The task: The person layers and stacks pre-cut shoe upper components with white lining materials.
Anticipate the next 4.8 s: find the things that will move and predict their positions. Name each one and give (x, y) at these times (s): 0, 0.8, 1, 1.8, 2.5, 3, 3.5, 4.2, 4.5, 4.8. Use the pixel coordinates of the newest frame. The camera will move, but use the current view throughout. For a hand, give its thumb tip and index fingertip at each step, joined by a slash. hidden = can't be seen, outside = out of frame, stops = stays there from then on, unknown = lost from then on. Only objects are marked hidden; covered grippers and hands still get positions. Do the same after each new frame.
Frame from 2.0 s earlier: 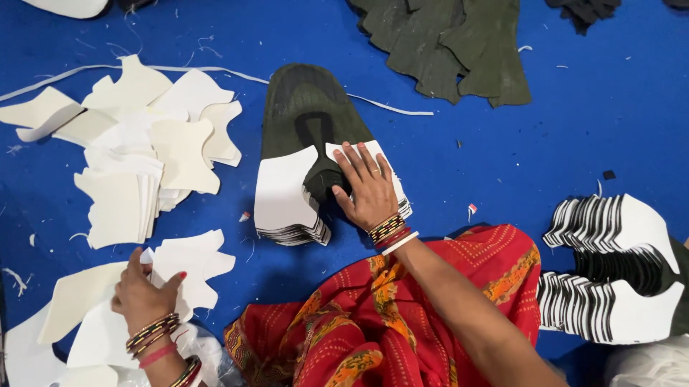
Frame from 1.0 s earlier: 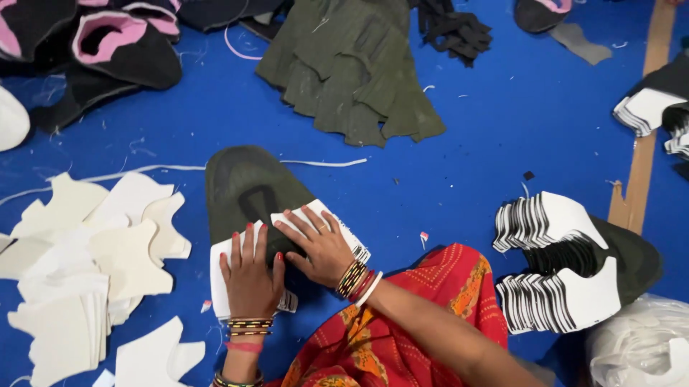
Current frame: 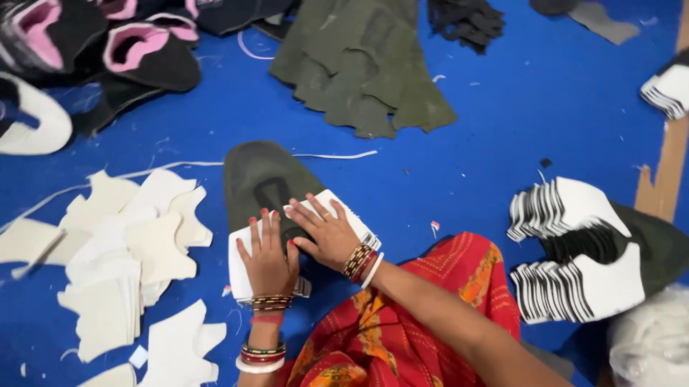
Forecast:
stack of green shoe uppers with white linings: (285, 220) (285, 220) (285, 220) (283, 228) (292, 261) (334, 231) (438, 239) (605, 251) (605, 251) hidden
pile of white lining pieces: (124, 253) (124, 253) (124, 253) (124, 253) (124, 253) (124, 253) (124, 253) (126, 259) (134, 267) (170, 267)
left hand: (292, 242)/(273, 212) (278, 264)/(231, 245) (263, 239)/(238, 221) (246, 263)/(235, 250) (233, 285)/(254, 287) (208, 311)/(231, 297) (225, 303)/(235, 292) (164, 290)/(94, 266) (167, 299)/(104, 264) (205, 318)/(162, 270)
right hand: (294, 243)/(286, 210) (294, 244)/(289, 214) (293, 245)/(288, 215) (348, 225)/(355, 219) (354, 259)/(359, 255) (410, 243)/(389, 237) unknown

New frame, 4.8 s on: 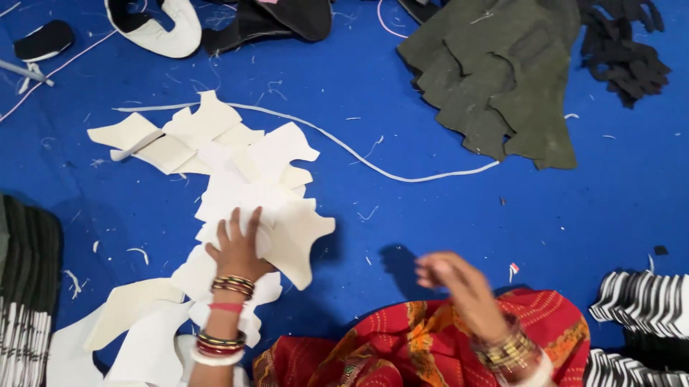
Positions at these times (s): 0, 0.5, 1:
right hand: (441, 266)/(424, 264) (224, 174)/(226, 140) (207, 156)/(184, 135)

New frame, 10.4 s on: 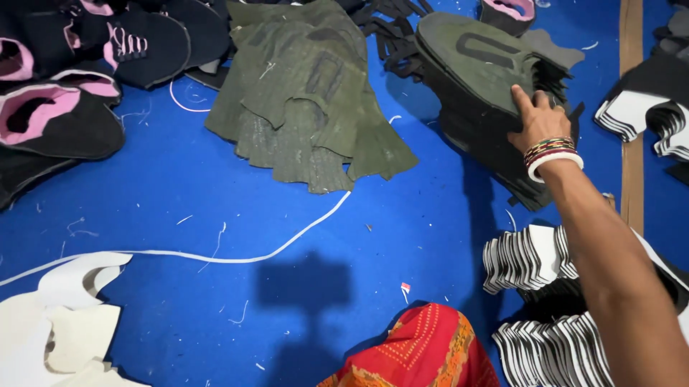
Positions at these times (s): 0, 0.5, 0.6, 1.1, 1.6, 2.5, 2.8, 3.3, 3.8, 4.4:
stack of plain green shoe uppers: (490, 65) (472, 65) (460, 71) (317, 193) (227, 311) (249, 310) (241, 323) (240, 330) (218, 322) (218, 322)
single black and green shoe upper: hidden hidden hidden hidden hidden hidden hidden hidden (322, 324) (283, 353)
right hand: (511, 140)/(516, 85) (491, 125)/(480, 74) (485, 116)/(475, 69) (364, 188)/(356, 117) (285, 378)/(286, 349) (337, 324)/(346, 298) (329, 329)/(334, 301) (338, 304)/(331, 301) (370, 280)/(360, 272) (348, 364)/(337, 327)

